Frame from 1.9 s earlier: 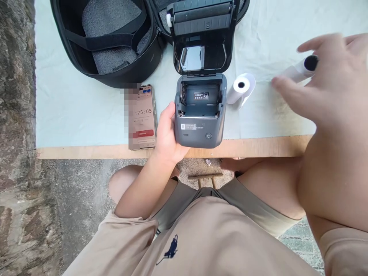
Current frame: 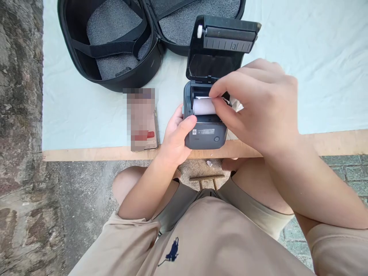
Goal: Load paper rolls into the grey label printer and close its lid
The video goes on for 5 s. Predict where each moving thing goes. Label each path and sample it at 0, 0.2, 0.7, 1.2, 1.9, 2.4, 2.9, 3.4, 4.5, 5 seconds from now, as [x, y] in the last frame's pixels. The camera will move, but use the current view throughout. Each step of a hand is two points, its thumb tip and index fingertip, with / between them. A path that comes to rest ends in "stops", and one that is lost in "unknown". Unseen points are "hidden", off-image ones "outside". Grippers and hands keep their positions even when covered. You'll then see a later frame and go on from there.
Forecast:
grey label printer: [206, 113] [202, 113] [200, 112] [205, 113] [200, 116] [199, 114] [198, 114] [204, 117] [206, 116] [208, 114]
white paper roll with wide black core: [205, 106] [198, 110] [199, 113] [205, 118] [201, 141] [200, 137] [196, 137] [202, 116] hidden [284, 79]
left hand: [195, 111]/[199, 107] [176, 102]/[195, 109] [193, 115]/[196, 104] [201, 124]/[200, 106] [188, 112]/[198, 99] [168, 100]/[193, 99] [171, 101]/[193, 104] [181, 109]/[198, 110] [187, 109]/[201, 108] [185, 106]/[203, 106]
right hand: [219, 91]/[215, 101] [211, 112]/[204, 121] [212, 118]/[204, 114] [230, 89]/[222, 72] [213, 120]/[198, 105] [216, 113]/[200, 103] [209, 126]/[196, 102] [242, 72]/[238, 82] unknown

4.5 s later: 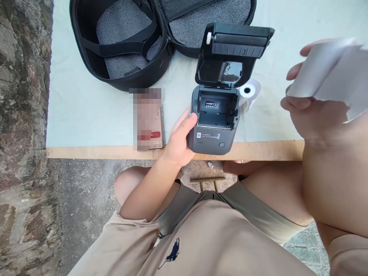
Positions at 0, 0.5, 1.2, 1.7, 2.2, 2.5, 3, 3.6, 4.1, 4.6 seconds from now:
grey label printer: [214, 117] [217, 116] [216, 117] [204, 113] [208, 115] [212, 118] [213, 117] [210, 113] [213, 116] [210, 114]
white paper roll with narrow core: [247, 94] [247, 94] [247, 94] [245, 94] [294, 75] [226, 99] [217, 108] [210, 113] [214, 117] [212, 133]
left hand: [196, 110]/[209, 109] [194, 107]/[211, 107] [195, 109]/[210, 108] [176, 107]/[199, 105] [186, 107]/[203, 109] [202, 111]/[205, 107] [200, 111]/[205, 107] [206, 117]/[207, 105] [211, 131]/[204, 108] [212, 134]/[204, 106]

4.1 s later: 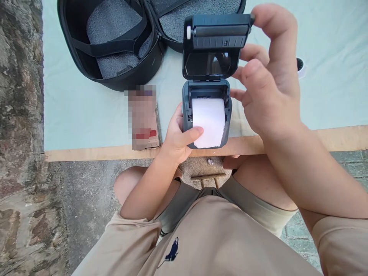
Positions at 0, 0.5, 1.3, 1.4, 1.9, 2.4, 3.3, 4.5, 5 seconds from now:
grey label printer: [206, 112] [204, 110] [204, 113] [205, 113] [207, 116] [206, 110] [201, 110] [199, 108] [200, 107]
white paper roll with narrow core: [208, 113] [206, 129] [206, 137] [206, 137] [202, 141] [208, 108] hidden [233, 89] [233, 89]
left hand: [205, 127]/[198, 104] [205, 130]/[197, 102] [174, 99]/[204, 96] [170, 99]/[202, 95] [172, 99]/[199, 103] [184, 106]/[198, 103] [172, 102]/[194, 100] [169, 102]/[192, 102] [171, 101]/[194, 105]
right hand: [237, 69]/[247, 22] [211, 114]/[212, 90] [208, 108]/[206, 79] [213, 104]/[209, 76] [208, 138]/[200, 83] [249, 50]/[249, 59] unknown

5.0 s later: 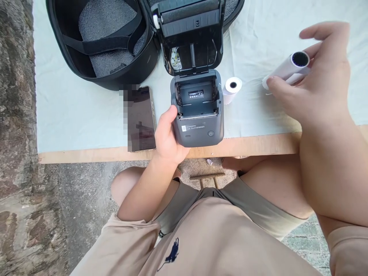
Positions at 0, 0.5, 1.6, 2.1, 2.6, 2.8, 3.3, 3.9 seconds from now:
grey label printer: [197, 107] [200, 111] [201, 109] [198, 107] [201, 113] [201, 113] [205, 112] [207, 114]
white paper roll with wide black core: [289, 70] [227, 85] [205, 110] [204, 122] [206, 139] [206, 138] [207, 136] [204, 140]
left hand: [167, 101]/[191, 105] [172, 103]/[195, 102] [198, 115]/[195, 103] [200, 121]/[191, 100] [190, 111]/[197, 100] [194, 114]/[198, 100] [166, 101]/[198, 97] [176, 100]/[200, 99]
right hand: [270, 85]/[295, 40] [221, 103]/[213, 53] [229, 96]/[226, 75] [210, 106]/[205, 95] [207, 119]/[197, 94] [209, 118]/[198, 97] [212, 121]/[204, 96] [204, 136]/[196, 90]

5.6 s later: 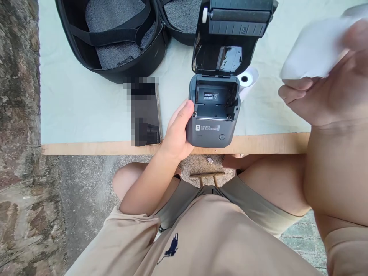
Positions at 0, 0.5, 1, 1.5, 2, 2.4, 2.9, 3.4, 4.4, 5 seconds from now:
grey label printer: [213, 110] [211, 107] [205, 107] [207, 108] [213, 110] [212, 109] [210, 107] [214, 109] [209, 111] [211, 111]
white paper roll with narrow core: [246, 81] [246, 81] [238, 85] [233, 88] [225, 94] [215, 100] [210, 107] [216, 111] [210, 139] [212, 137]
white paper roll with wide black core: [316, 50] [295, 71] stops
left hand: [184, 98]/[206, 97] [178, 95]/[204, 92] [169, 99]/[198, 99] [177, 99]/[202, 97] [199, 98]/[208, 96] [191, 98]/[207, 100] [208, 117]/[203, 99] [214, 122]/[205, 98] [200, 107]/[203, 97] [174, 92]/[207, 93]
right hand: [340, 40]/[295, 45] [266, 91]/[290, 45] [222, 96]/[225, 72] unknown

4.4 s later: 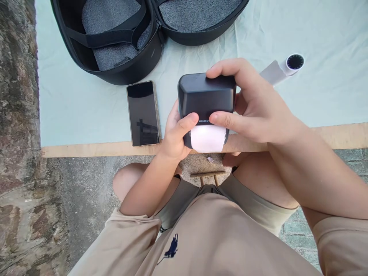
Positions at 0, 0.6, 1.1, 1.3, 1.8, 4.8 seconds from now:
white paper roll with narrow core: [208, 138] [210, 136] [205, 137] [210, 116] [210, 108] hidden
left hand: [196, 107]/[200, 96] [171, 92]/[204, 92] [176, 93]/[203, 96] [176, 94]/[202, 102] [186, 98]/[205, 100] [194, 99]/[202, 96]
right hand: [209, 120]/[206, 81] [212, 118]/[209, 79] [215, 130]/[210, 73] [230, 93]/[242, 49] [224, 94]/[225, 93] unknown

